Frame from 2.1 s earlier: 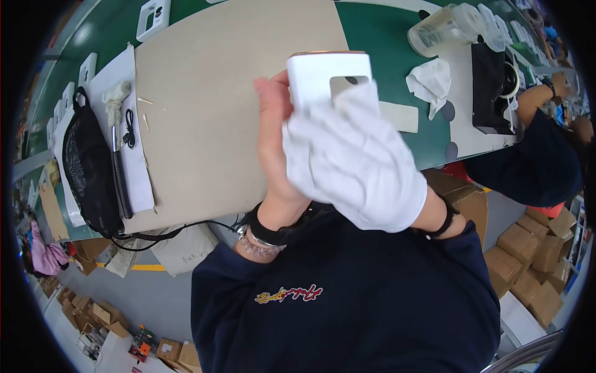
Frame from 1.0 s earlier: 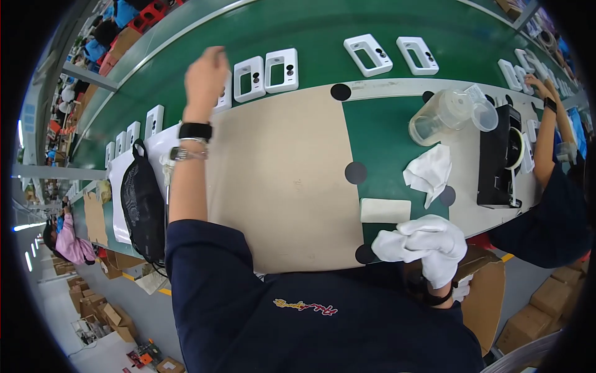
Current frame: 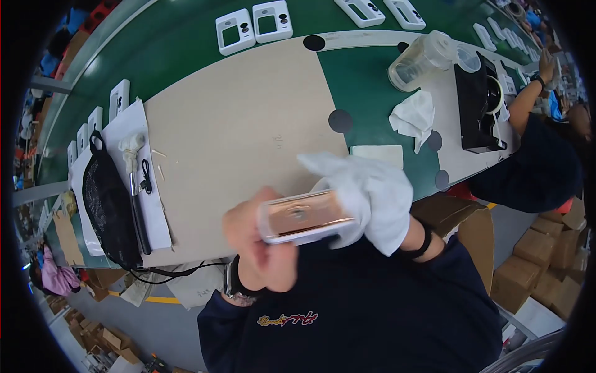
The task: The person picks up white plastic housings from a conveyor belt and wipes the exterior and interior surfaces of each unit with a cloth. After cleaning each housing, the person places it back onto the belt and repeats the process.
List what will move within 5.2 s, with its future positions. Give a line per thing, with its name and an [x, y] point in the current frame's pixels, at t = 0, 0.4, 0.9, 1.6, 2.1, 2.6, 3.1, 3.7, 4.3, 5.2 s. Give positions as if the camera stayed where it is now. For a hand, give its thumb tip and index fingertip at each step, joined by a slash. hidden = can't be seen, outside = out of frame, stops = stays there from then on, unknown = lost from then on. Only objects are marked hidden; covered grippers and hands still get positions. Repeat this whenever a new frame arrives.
white plastic housing with copper top: [307, 217] [302, 201] [294, 179] [321, 157] [313, 161] [327, 226] [319, 219] [280, 157] stops
white wiping cloth: [346, 182] [323, 235] [339, 216] [360, 172] [374, 161] [334, 191] [496, 92] [453, 46] [472, 50] [469, 52]
left hand: [312, 229]/[303, 219] [329, 240]/[329, 219] [271, 188]/[285, 188] [315, 182]/[327, 175] [314, 202]/[308, 121] [295, 178]/[364, 160] [269, 171]/[359, 163] [267, 129]/[252, 125] [518, 189]/[527, 173] [210, 46]/[190, 55]
right hand: [329, 218]/[315, 193] [324, 225]/[307, 199] [340, 192]/[329, 165] [357, 158]/[363, 115] [387, 144]/[355, 123] [330, 190]/[310, 176] [509, 76]/[504, 56] [459, 53]/[448, 28] [438, 94]/[444, 47] [449, 70]/[448, 40]

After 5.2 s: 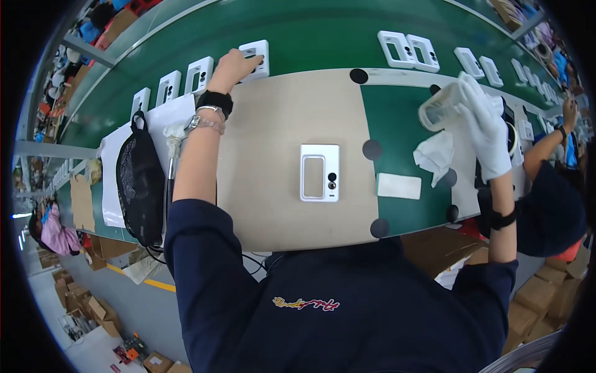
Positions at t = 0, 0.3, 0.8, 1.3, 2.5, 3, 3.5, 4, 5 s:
white plastic housing with copper top: [254, 61] [258, 58] [293, 71] [341, 225] [303, 157] [343, 185] [304, 184] [297, 189] [322, 198]
white wiping cloth: [484, 98] [477, 93] [470, 96] [363, 178] [347, 184] [352, 216] [338, 194] [375, 213] [342, 230]
left hand: [263, 59]/[242, 63] [263, 58]/[247, 69] [278, 72]/[279, 70] [331, 221]/[346, 194] [311, 183]/[307, 178] [334, 195]/[344, 171] [275, 183]/[319, 142] [249, 166]/[327, 139] [308, 173]/[308, 134]
right hand: [466, 113]/[468, 87] [470, 103]/[465, 82] [474, 98]/[465, 80] [377, 215]/[359, 190] [365, 187]/[361, 158] [378, 194]/[366, 179] [355, 203]/[333, 183] [379, 239]/[363, 227] [322, 243]/[327, 193]

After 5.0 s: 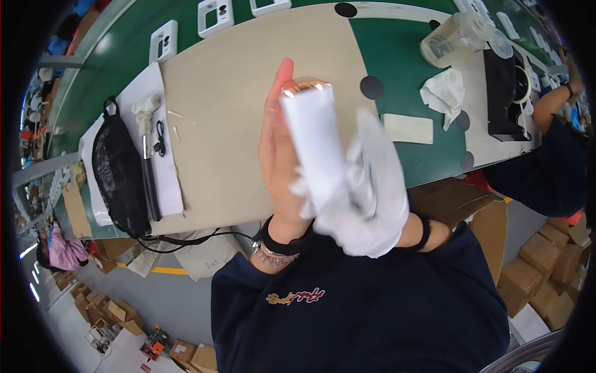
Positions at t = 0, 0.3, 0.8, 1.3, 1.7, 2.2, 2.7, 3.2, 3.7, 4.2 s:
white plastic housing with copper top: [317, 149] [333, 125] [156, 35] [156, 42] [157, 50] stops
white plastic housing with copper top: [270, 6] [270, 6] [270, 6] [270, 6] outside [329, 98] [310, 141] [310, 142] [317, 144] [319, 151]
white wiping cloth: [349, 191] [356, 184] [475, 156] [469, 142] [472, 156] [369, 105] [430, 135] [448, 192] [410, 218] [432, 182]
small black ring: hidden hidden hidden hidden hidden hidden [369, 188] [371, 199] [392, 185] [389, 193]
left hand: [292, 117]/[289, 72] [301, 105]/[339, 89] [153, 29]/[154, 21] [179, 11]/[174, 8] outside [327, 111]/[315, 46] [289, 168]/[270, 76] [289, 182]/[269, 80] [302, 186]/[271, 78] [302, 195]/[275, 85]
right hand: [324, 212]/[323, 140] [354, 196]/[323, 198] [511, 142]/[514, 128] [498, 134]/[493, 115] [502, 169]/[498, 145] [371, 141]/[371, 80] [470, 154]/[471, 117] [398, 199]/[409, 191] [403, 187]/[397, 176] [405, 192]/[407, 194]

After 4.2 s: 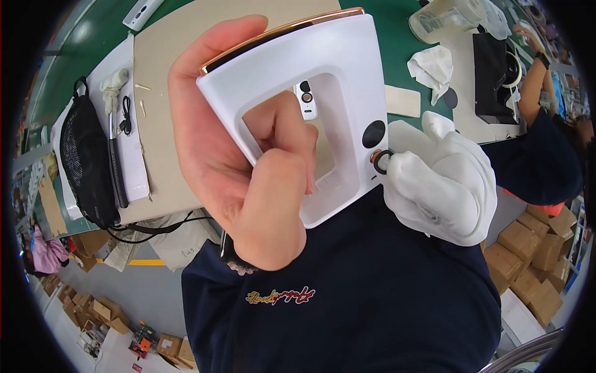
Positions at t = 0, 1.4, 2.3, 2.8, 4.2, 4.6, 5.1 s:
white plastic housing with copper top: [298, 114] [335, 95] [299, 93] [351, 66] [428, 129] [364, 69] [421, 21]
white wiping cloth: [433, 149] [380, 195] [370, 160] [385, 96] [399, 65] [390, 133] [379, 114]
small black ring: [383, 161] [376, 133] [341, 74] [391, 104] hidden hidden hidden
left hand: [278, 155]/[250, 19] [348, 136]/[269, 41] [246, 76]/[259, 41] [273, 82]/[272, 38] [342, 111]/[368, 42] [305, 96]/[233, 31] [219, 63]/[288, 29]
right hand: [399, 161]/[405, 162] [372, 168]/[351, 97] [384, 105]/[375, 56] [406, 86]/[358, 77] [331, 127]/[305, 78] [349, 113]/[333, 35] [330, 104]/[315, 62]

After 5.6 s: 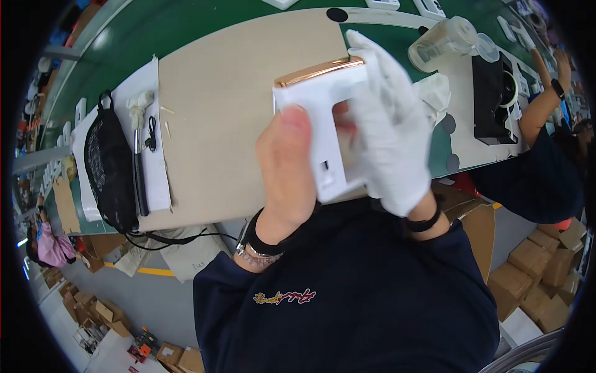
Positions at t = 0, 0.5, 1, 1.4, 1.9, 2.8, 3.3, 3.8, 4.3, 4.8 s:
white plastic housing with copper top: [281, 3] [281, 3] [281, 3] outside outside outside outside hidden hidden hidden
white plastic housing with copper top: [326, 126] [532, 39] outside outside outside outside hidden hidden hidden hidden
white plastic housing with copper top: [383, 4] [383, 4] [383, 4] [383, 4] [383, 4] outside [283, 93] [312, 142] [321, 138] [321, 144]
white wiping cloth: [377, 131] [408, 81] [473, 142] [484, 145] [479, 161] [498, 176] [355, 145] [374, 143] [362, 156] [394, 108]
left hand: [293, 110]/[317, 81] [410, 134]/[335, 22] [217, 9]/[210, 13] [312, 3]/outside outside outside [314, 114]/[315, 123] [305, 152]/[309, 153] [305, 138]/[304, 118] [317, 150]/[321, 133]
right hand: [366, 83]/[367, 46] [402, 51]/[391, 21] [501, 127]/[479, 101] [502, 138]/[490, 120] [495, 153]/[483, 137] [541, 180]/[523, 186] [333, 141]/[349, 72] [378, 148]/[363, 131] [328, 174]/[340, 118] [383, 126]/[377, 102]

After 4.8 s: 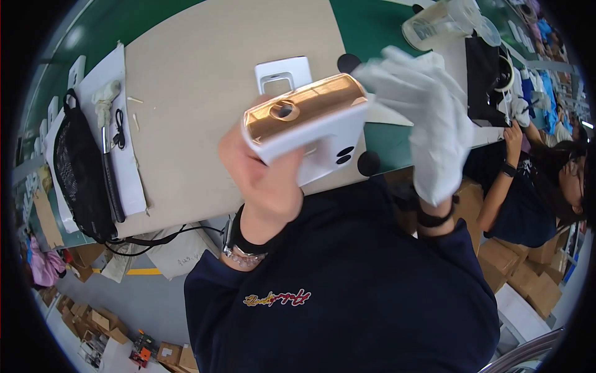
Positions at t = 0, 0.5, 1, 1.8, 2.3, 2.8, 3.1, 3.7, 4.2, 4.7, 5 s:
white plastic housing with copper top: [307, 126] [334, 173] [305, 105] [334, 117] [353, 125] [329, 62] [325, 78] [345, 166] [344, 148] [274, 131] [273, 123]
white wiping cloth: [405, 84] [407, 137] [367, 125] [353, 109] [470, 14] [462, 13] [474, 18] [335, 113] [395, 102] [318, 125] [358, 114]
left hand: [312, 135]/[317, 113] [328, 166]/[332, 153] [286, 105]/[295, 124] [345, 149]/[339, 138] [344, 125]/[330, 112] [271, 21]/[297, 48] [257, 31]/[291, 67] [296, 83]/[348, 128] [282, 82]/[330, 135] [177, 188]/[277, 42] [194, 105]/[286, 65]
right hand: [394, 105]/[383, 76] [387, 142]/[370, 129] [389, 126]/[339, 92] [334, 109]/[332, 91] [479, 11]/outside [461, 6]/outside [473, 15]/outside [340, 101]/[311, 45] [372, 80]/[338, 58] [313, 177]/[299, 127] [349, 143]/[341, 109]

